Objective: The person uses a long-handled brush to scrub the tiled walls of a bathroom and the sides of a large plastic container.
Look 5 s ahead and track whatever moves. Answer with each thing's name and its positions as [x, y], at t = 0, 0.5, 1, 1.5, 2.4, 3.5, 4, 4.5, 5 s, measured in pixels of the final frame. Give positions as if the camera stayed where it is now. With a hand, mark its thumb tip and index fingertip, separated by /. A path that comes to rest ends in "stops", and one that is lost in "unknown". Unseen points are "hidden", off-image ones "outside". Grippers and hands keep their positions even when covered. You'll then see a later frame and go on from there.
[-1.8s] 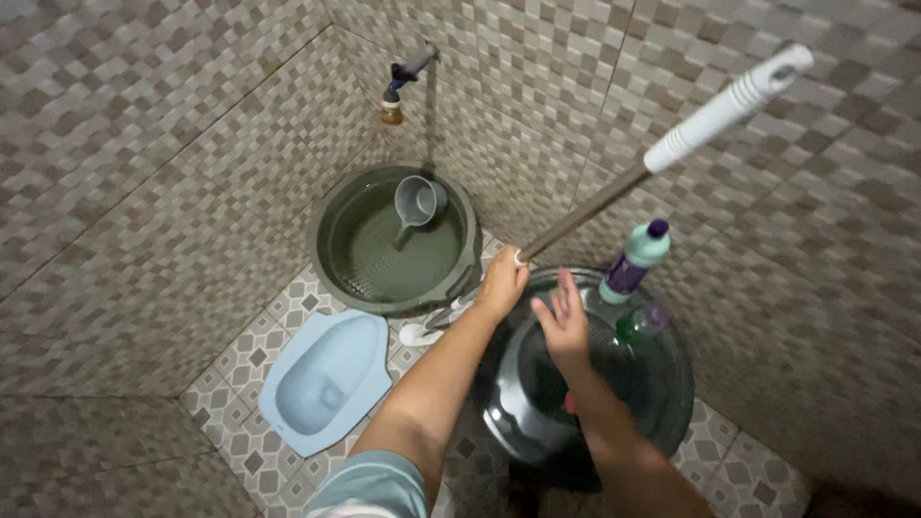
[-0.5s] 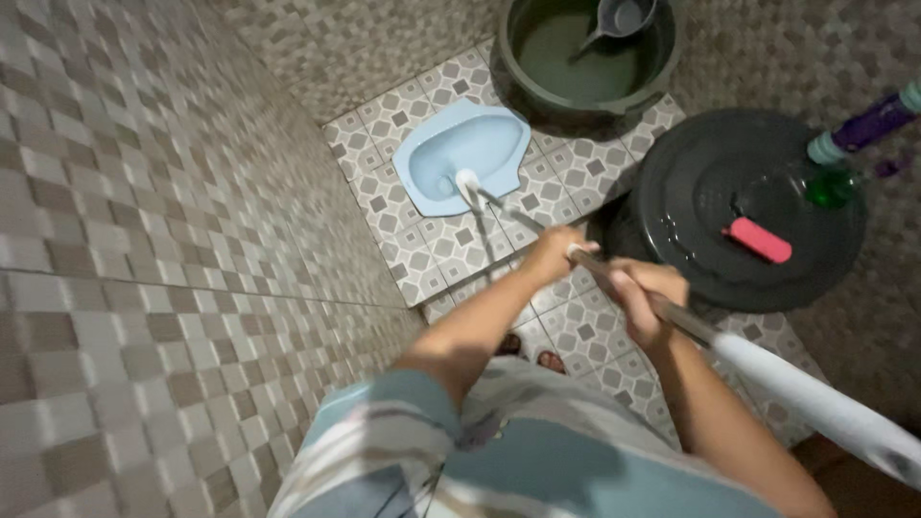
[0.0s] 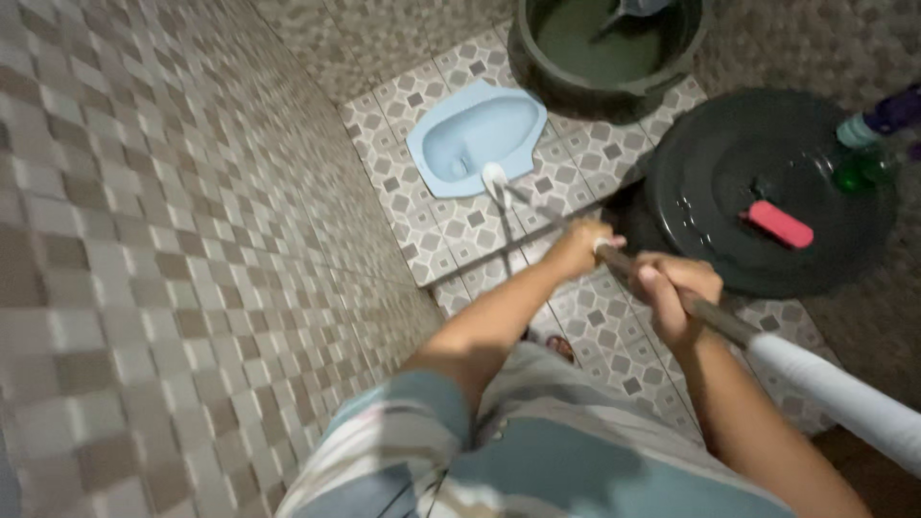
long-handled white scrub brush: [616, 260] [610, 272] [620, 281] [598, 274] [581, 291] [591, 273] [614, 276] [601, 282] [596, 287]
left hand: [618, 243]/[602, 245] [613, 261]/[602, 263] [624, 264]/[602, 266] [598, 263]/[595, 261] [566, 263]/[565, 262] [586, 257]/[577, 256] [607, 265]/[605, 263] [601, 262]/[597, 264] [589, 269]/[586, 269]
right hand: [648, 266]/[651, 291] [638, 297]/[643, 317] [634, 306]/[648, 326] [613, 306]/[631, 319] [589, 305]/[609, 319] [599, 303]/[612, 318] [630, 307]/[645, 324] [616, 308]/[635, 327] [614, 316]/[632, 330]

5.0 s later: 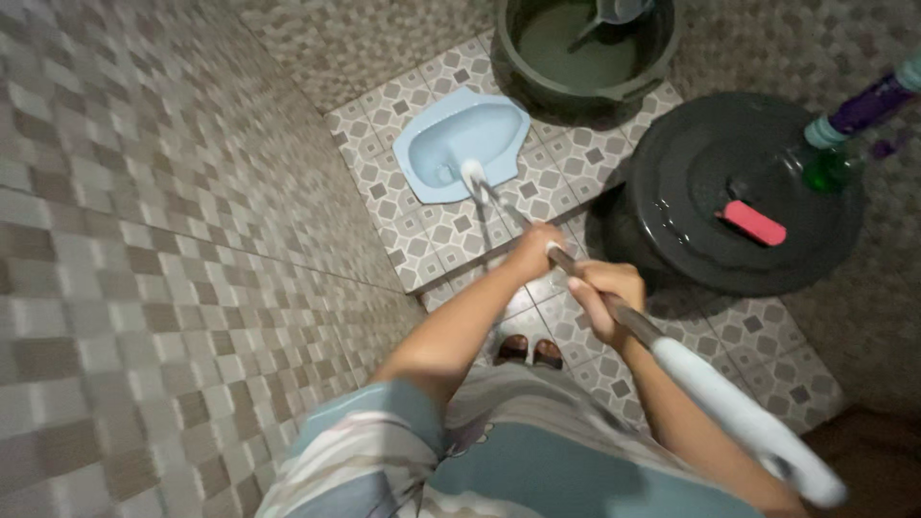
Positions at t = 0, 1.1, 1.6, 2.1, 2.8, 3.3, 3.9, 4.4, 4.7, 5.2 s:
long-handled white scrub brush: [566, 265] [561, 264] [563, 252] [585, 265] [581, 260] [572, 251] [556, 251] [594, 247] [569, 189] [517, 110]
left hand: [563, 253]/[560, 253] [555, 254]/[549, 252] [559, 249]/[556, 246] [583, 255]/[574, 254] [573, 247]/[573, 244] [567, 244]/[566, 242] [549, 246]/[545, 246] [578, 238]/[582, 235] [560, 188]/[557, 182] [511, 117]/[508, 112]
right hand: [574, 282]/[592, 295] [570, 282]/[588, 299] [565, 274]/[585, 289] [586, 277]/[602, 296] [592, 273]/[605, 288] [581, 269]/[597, 284] [571, 275]/[598, 285] [614, 261]/[636, 276] [588, 210]/[603, 218] [526, 94]/[540, 112]

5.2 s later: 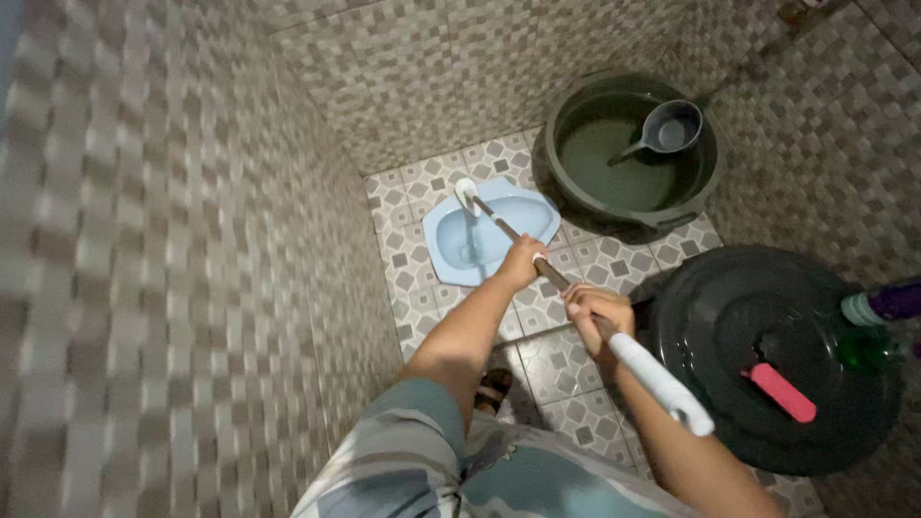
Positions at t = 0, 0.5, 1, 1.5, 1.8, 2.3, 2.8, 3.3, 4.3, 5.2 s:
long-handled white scrub brush: [555, 278] [537, 240] [560, 261] [553, 257] [555, 264] [559, 248] [549, 263] [511, 258] [530, 260] [539, 265]
left hand: [547, 262]/[545, 257] [543, 243]/[537, 244] [558, 258]/[555, 259] [551, 266]/[550, 266] [554, 251]/[548, 254] [557, 248]/[554, 246] [549, 251]/[546, 253] [513, 246]/[507, 250] [531, 254]/[524, 256] [536, 262]/[532, 260]
right hand: [569, 302]/[580, 320] [542, 257]/[544, 261] [557, 268]/[562, 284] [562, 270]/[561, 283] [563, 278]/[569, 299] [564, 248]/[570, 265] [553, 268]/[564, 294] [515, 270]/[525, 288] [534, 274]/[536, 286] [539, 278]/[546, 290]

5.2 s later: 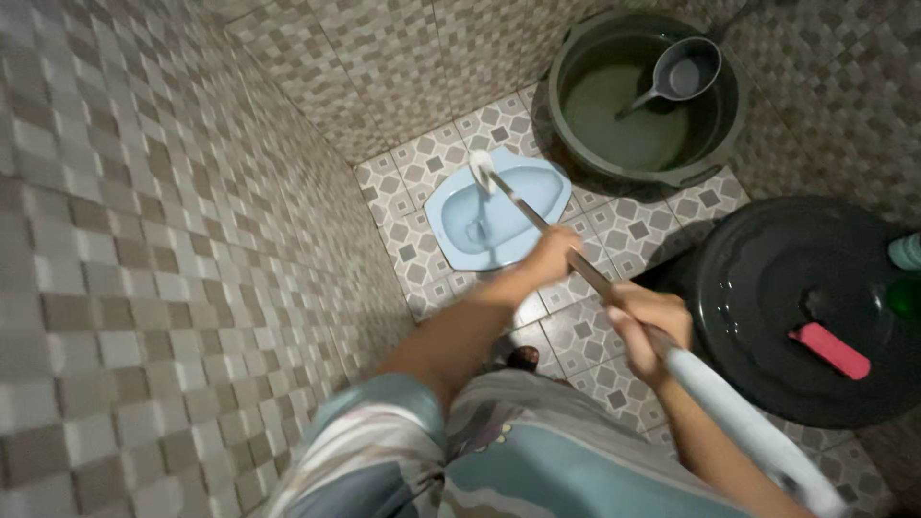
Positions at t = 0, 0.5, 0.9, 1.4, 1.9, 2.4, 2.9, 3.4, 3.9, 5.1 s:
long-handled white scrub brush: [591, 276] [602, 267] [567, 284] [598, 279] [612, 281] [632, 281] [603, 277] [608, 272] stops
left hand: [576, 261]/[572, 260] [587, 255]/[586, 250] [557, 266]/[553, 270] [579, 262]/[573, 263] [593, 264]/[589, 265] [611, 258]/[611, 257] [584, 263]/[580, 262] [583, 259]/[581, 255] [583, 257]/[575, 261] [586, 245]/[580, 249]
right hand: [614, 313]/[622, 324] [617, 296]/[627, 312] [600, 319]/[626, 335] [639, 316]/[661, 333] [649, 319]/[666, 338] [673, 330]/[669, 332] [641, 313]/[658, 336] [657, 308]/[671, 327] [656, 311]/[674, 332] [638, 312]/[657, 326]

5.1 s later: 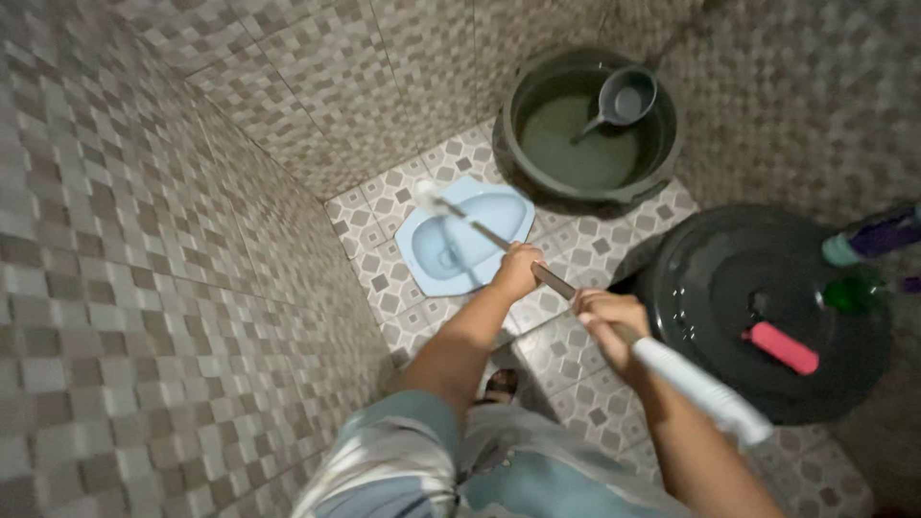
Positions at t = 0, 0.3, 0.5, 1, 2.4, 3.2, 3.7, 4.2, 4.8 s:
long-handled white scrub brush: [555, 283] [625, 292] [668, 366] [690, 472] [658, 502] outside outside [731, 509] [719, 517]
left hand: [542, 262]/[537, 266] [603, 273]/[603, 273] [644, 321]/[618, 324] [670, 403]/[659, 397] [612, 440]/[621, 428] [642, 457]/[652, 450] [626, 473]/[640, 459] [707, 440]/[712, 438] [693, 448]/[695, 442]
right hand: [578, 320]/[597, 332] [680, 342]/[682, 356] [776, 458]/[782, 467] outside outside outside outside outside outside

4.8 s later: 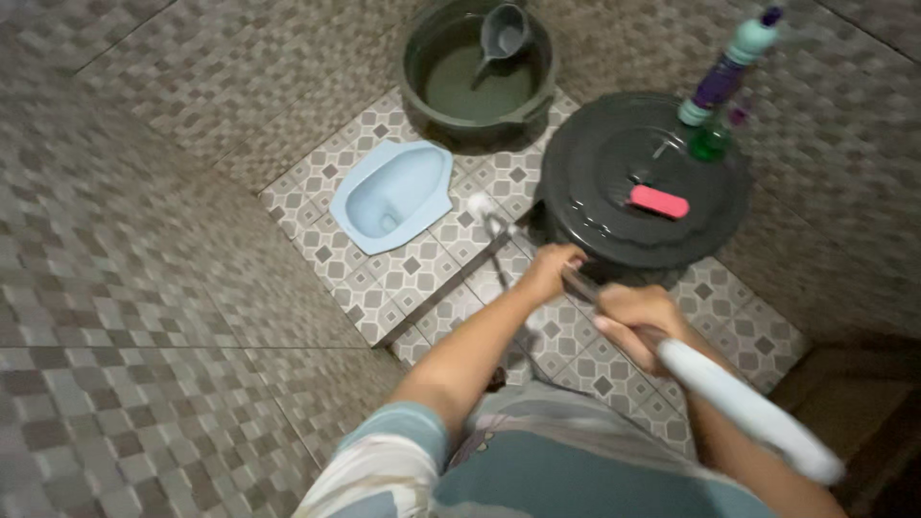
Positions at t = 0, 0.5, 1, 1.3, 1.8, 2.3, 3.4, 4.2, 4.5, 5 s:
long-handled white scrub brush: [584, 289] [578, 317] [587, 300] [538, 295] [620, 387] [698, 445] [692, 419] [720, 403] [745, 345] [701, 382]
left hand: [580, 265]/[581, 259] [550, 297]/[560, 288] [569, 285]/[574, 279] [536, 272]/[545, 269] [591, 365]/[610, 353] [664, 404]/[678, 399] [664, 448]/[679, 443] [698, 422]/[701, 423] [713, 362]/[713, 357] [672, 418]/[677, 413]
right hand: [594, 320]/[624, 332] [628, 348]/[657, 364] [619, 333]/[645, 351] [539, 336]/[564, 353] [690, 496]/[686, 467] outside [722, 493]/[721, 494] [752, 467]/[750, 466] [784, 379]/[782, 389] [709, 421]/[711, 429]

